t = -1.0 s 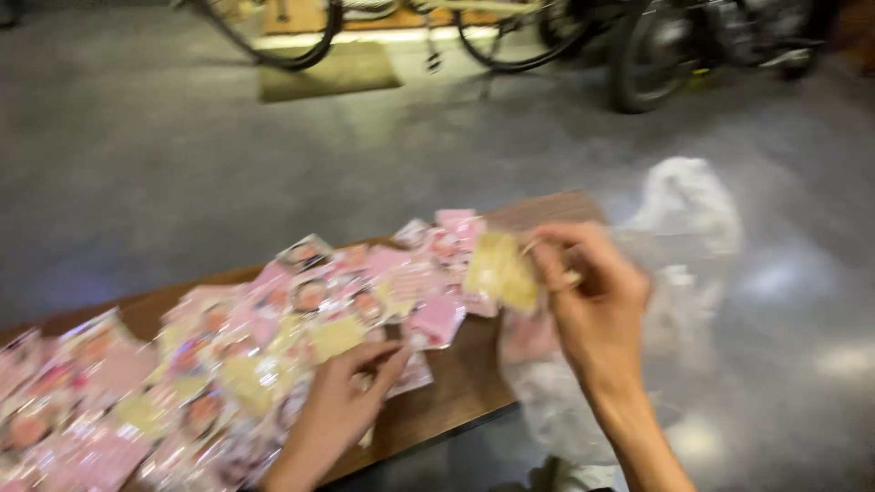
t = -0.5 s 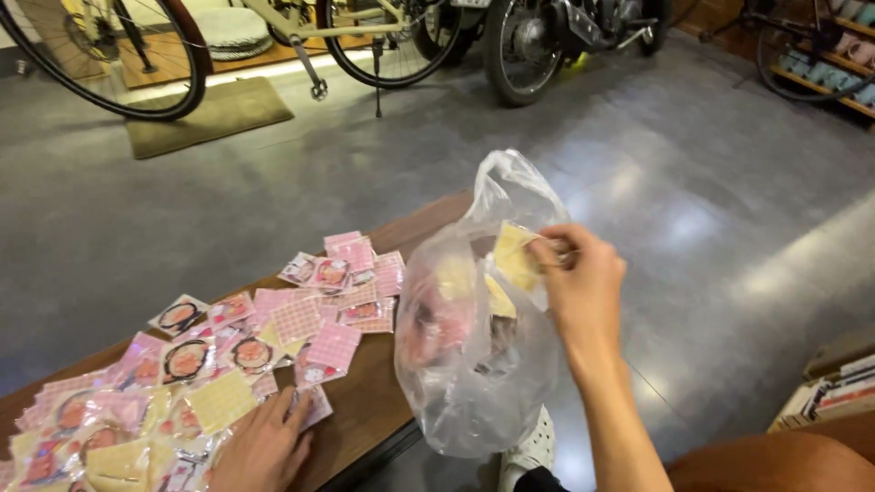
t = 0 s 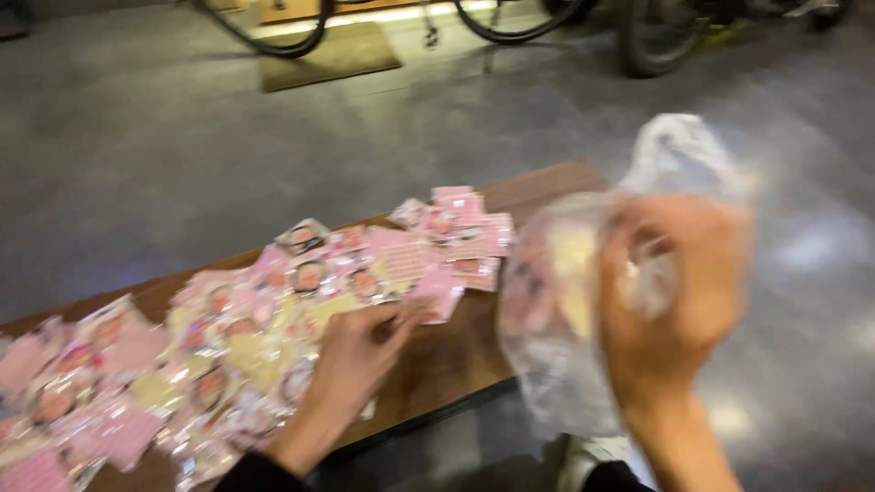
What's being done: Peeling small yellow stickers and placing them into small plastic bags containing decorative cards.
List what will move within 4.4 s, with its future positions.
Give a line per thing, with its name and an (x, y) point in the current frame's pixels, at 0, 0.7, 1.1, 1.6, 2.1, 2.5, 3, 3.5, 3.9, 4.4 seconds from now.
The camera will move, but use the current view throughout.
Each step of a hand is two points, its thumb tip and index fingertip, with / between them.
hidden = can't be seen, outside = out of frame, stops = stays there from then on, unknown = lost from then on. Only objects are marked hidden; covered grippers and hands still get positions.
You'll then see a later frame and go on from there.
pink checkered card packet: (405, 316) (368, 303) (380, 295) (377, 312) (382, 318) (386, 319) (394, 321) (400, 320) (398, 315) (403, 311)
left hand: (425, 318)/(430, 318) (378, 316)/(363, 340) (371, 293)/(371, 290) (373, 293)/(376, 316) (389, 321)/(388, 310) (391, 324)/(390, 307) (390, 326)/(388, 301) (390, 327)/(386, 300) (386, 331)/(391, 300) (379, 324)/(378, 303)
right hand: (635, 220)/(624, 231) (382, 303)/(374, 277) (402, 314)/(407, 296) (382, 326)/(373, 288) (400, 321)/(400, 302) (395, 314)/(396, 306) (402, 308)/(409, 311) (408, 303)/(420, 312) (438, 292)/(434, 288) (444, 273)/(439, 264)

